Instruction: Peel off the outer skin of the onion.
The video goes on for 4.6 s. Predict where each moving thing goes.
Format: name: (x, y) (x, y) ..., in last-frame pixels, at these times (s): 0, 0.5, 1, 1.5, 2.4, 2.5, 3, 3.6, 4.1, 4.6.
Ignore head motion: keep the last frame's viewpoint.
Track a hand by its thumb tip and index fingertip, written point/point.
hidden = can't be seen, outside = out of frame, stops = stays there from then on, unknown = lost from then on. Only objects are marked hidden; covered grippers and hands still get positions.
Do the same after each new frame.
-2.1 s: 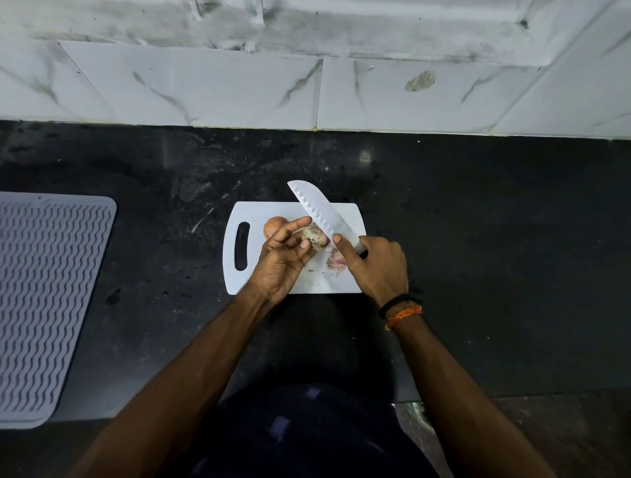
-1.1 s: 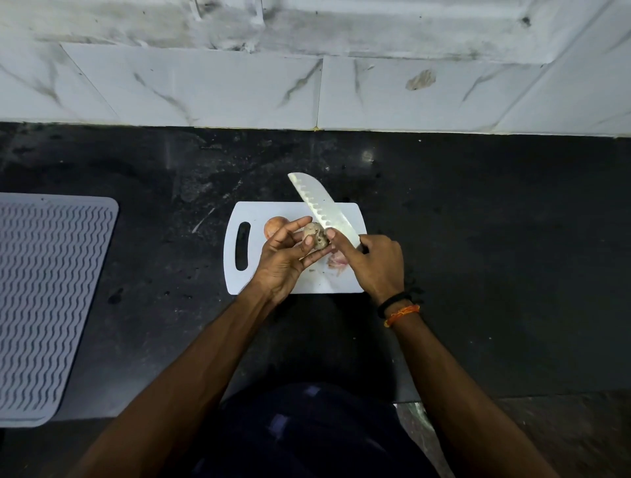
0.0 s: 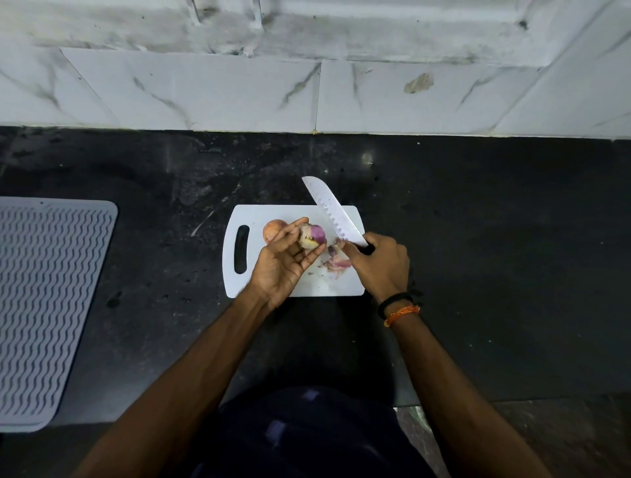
santoku knife with black handle: (335, 212) (339, 212) (330, 209) (319, 214) (308, 225) (317, 212) (315, 215) (316, 220) (340, 207) (333, 211)
left hand: (301, 233)/(308, 223) (306, 234)/(314, 228) (301, 231)/(317, 227) (306, 232)/(318, 235) stops
right hand: (343, 241)/(355, 255) (349, 241)/(352, 249) (341, 240)/(350, 253) (337, 234)/(353, 255) (329, 241)/(346, 261) (336, 234)/(352, 256) (325, 240)/(351, 256) (325, 245)/(345, 267) (345, 236)/(353, 256) (339, 251)/(345, 241)

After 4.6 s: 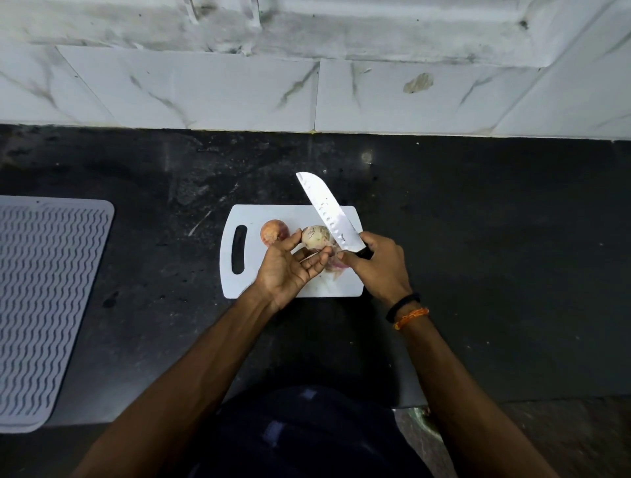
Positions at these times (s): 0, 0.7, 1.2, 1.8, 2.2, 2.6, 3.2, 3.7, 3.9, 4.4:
small purple onion with pale skin: (317, 238) (318, 239) (314, 243) (311, 237) (308, 237) (307, 236) (305, 239) (306, 241) (304, 245) (310, 234)
santoku knife with black handle: (331, 212) (325, 205) (348, 189) (350, 202) (323, 211) (315, 212) (309, 215) (304, 218) (303, 225) (343, 205)
left hand: (305, 233)/(316, 236) (312, 233)/(318, 234) (311, 247)/(318, 232) (302, 240)/(314, 230) (298, 234)/(316, 231) stops
right hand: (337, 252)/(342, 242) (330, 246)/(336, 233) (349, 234)/(356, 223) (355, 247)/(361, 233) (340, 241)/(346, 251) (333, 237)/(347, 256) (329, 237)/(341, 249) (316, 236)/(351, 256) (315, 242)/(343, 264) (349, 228)/(364, 250)

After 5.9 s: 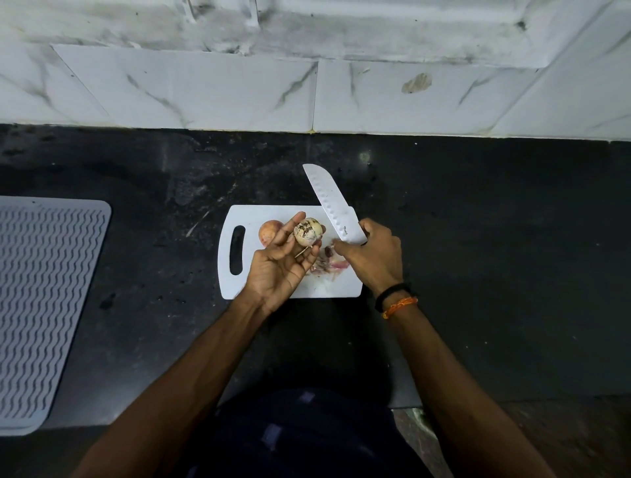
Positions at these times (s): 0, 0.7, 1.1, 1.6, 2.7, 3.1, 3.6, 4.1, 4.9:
santoku knife with black handle: (334, 205) (334, 204) (325, 217) (322, 209) (326, 210) (324, 213) (339, 211) (327, 212) (335, 205)
left hand: (305, 238)/(309, 218) (305, 241)/(304, 221) (302, 237)/(296, 227) (311, 243)/(306, 220) (306, 232)/(313, 223) (311, 237)/(315, 225) (304, 232)/(311, 225) (305, 231)/(315, 220) (310, 236)/(313, 219)
right hand: (334, 244)/(345, 234) (339, 243)/(337, 244) (338, 238)/(334, 261) (326, 228)/(336, 259) (336, 235)/(357, 262) (326, 226)/(357, 259) (339, 245)/(351, 255) (331, 240)/(350, 258) (341, 251)/(346, 237)

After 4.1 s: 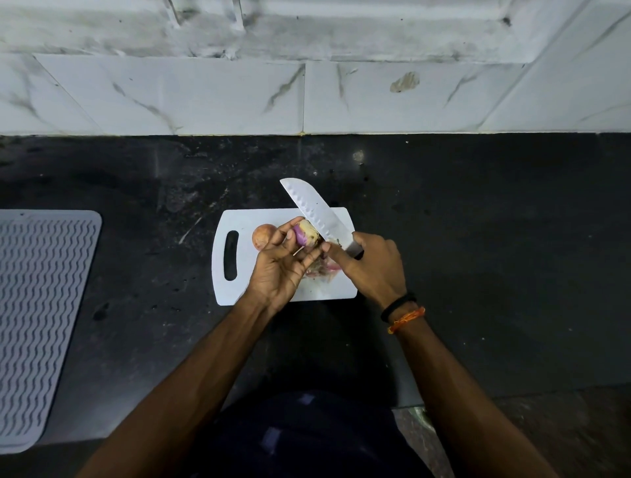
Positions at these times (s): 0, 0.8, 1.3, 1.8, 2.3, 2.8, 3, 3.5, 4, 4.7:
small purple onion with pale skin: (307, 233) (309, 235) (303, 232) (302, 238) (309, 245) (309, 238) (309, 238) (311, 238) (312, 239) (312, 232)
santoku knife with black handle: (319, 215) (327, 207) (318, 206) (312, 210) (311, 215) (321, 215) (319, 215) (321, 216) (318, 215) (332, 211)
left hand: (298, 234)/(308, 223) (303, 239)/(306, 221) (291, 233)/(308, 221) (291, 243)/(304, 229) (297, 243)/(310, 237) (296, 240)/(306, 231) (300, 238)/(307, 227) (303, 235)/(308, 231) (308, 235)/(305, 239) (306, 236)/(305, 230)
right hand: (324, 243)/(344, 259) (335, 253)/(339, 238) (337, 227)/(344, 249) (328, 232)/(344, 256) (317, 240)/(349, 264) (329, 240)/(355, 268) (329, 239)/(355, 267) (332, 238)/(355, 266) (326, 240)/(349, 260) (336, 235)/(356, 264)

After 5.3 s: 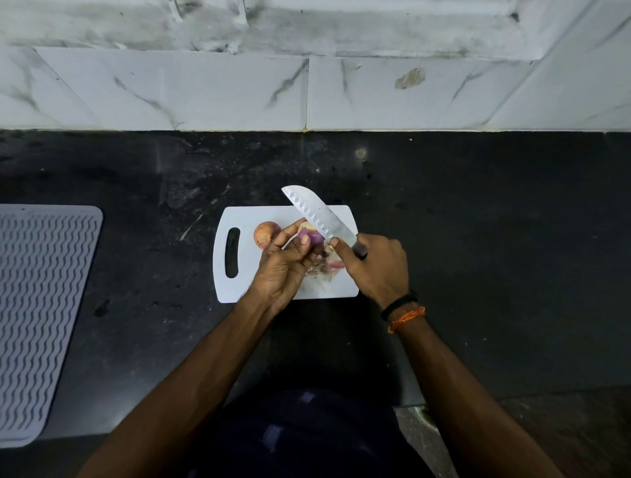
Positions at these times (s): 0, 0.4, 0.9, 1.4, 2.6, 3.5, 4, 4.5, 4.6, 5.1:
santoku knife with black handle: (321, 217) (321, 217) (316, 217) (325, 215) (334, 203) (322, 211) (326, 212) (331, 209) (328, 209) (319, 209)
right hand: (333, 236)/(352, 258) (332, 237)/(352, 262) (322, 237)/(350, 262) (332, 240)/(353, 273) (335, 227)/(349, 256) (329, 229)/(357, 258) (332, 235)/(354, 265) (334, 233)/(355, 256) (331, 235)/(350, 254) (336, 226)/(352, 248)

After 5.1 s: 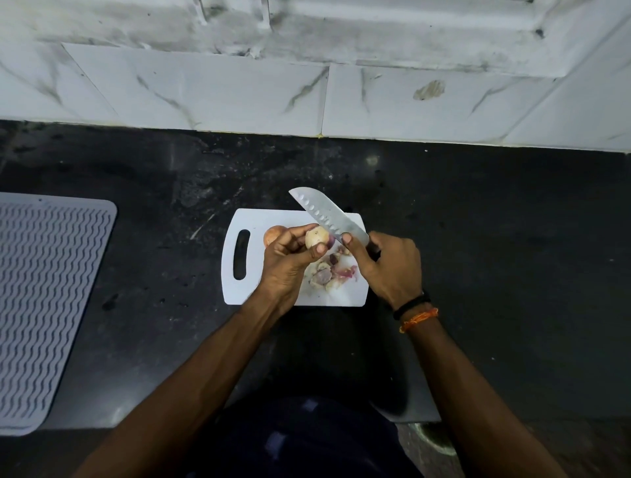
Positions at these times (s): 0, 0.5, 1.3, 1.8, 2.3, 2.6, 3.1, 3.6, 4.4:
santoku knife with black handle: (331, 217) (339, 207) (320, 223) (326, 218) (325, 211) (344, 201) (336, 209) (340, 208) (332, 201)
left hand: (329, 245)/(320, 229) (320, 241)/(321, 229) (328, 241)/(317, 227) (321, 245)/(318, 230) (327, 231)/(317, 230) (326, 236)/(315, 231) (316, 227)/(320, 223) (321, 242)/(317, 219) (326, 239)/(317, 222)
right hand: (348, 235)/(362, 258) (350, 228)/(366, 258) (337, 240)/(363, 269) (338, 236)/(361, 264) (330, 235)/(352, 259) (356, 222)/(357, 257) (339, 231)/(353, 253) (342, 238)/(355, 249) (337, 224)/(359, 258)

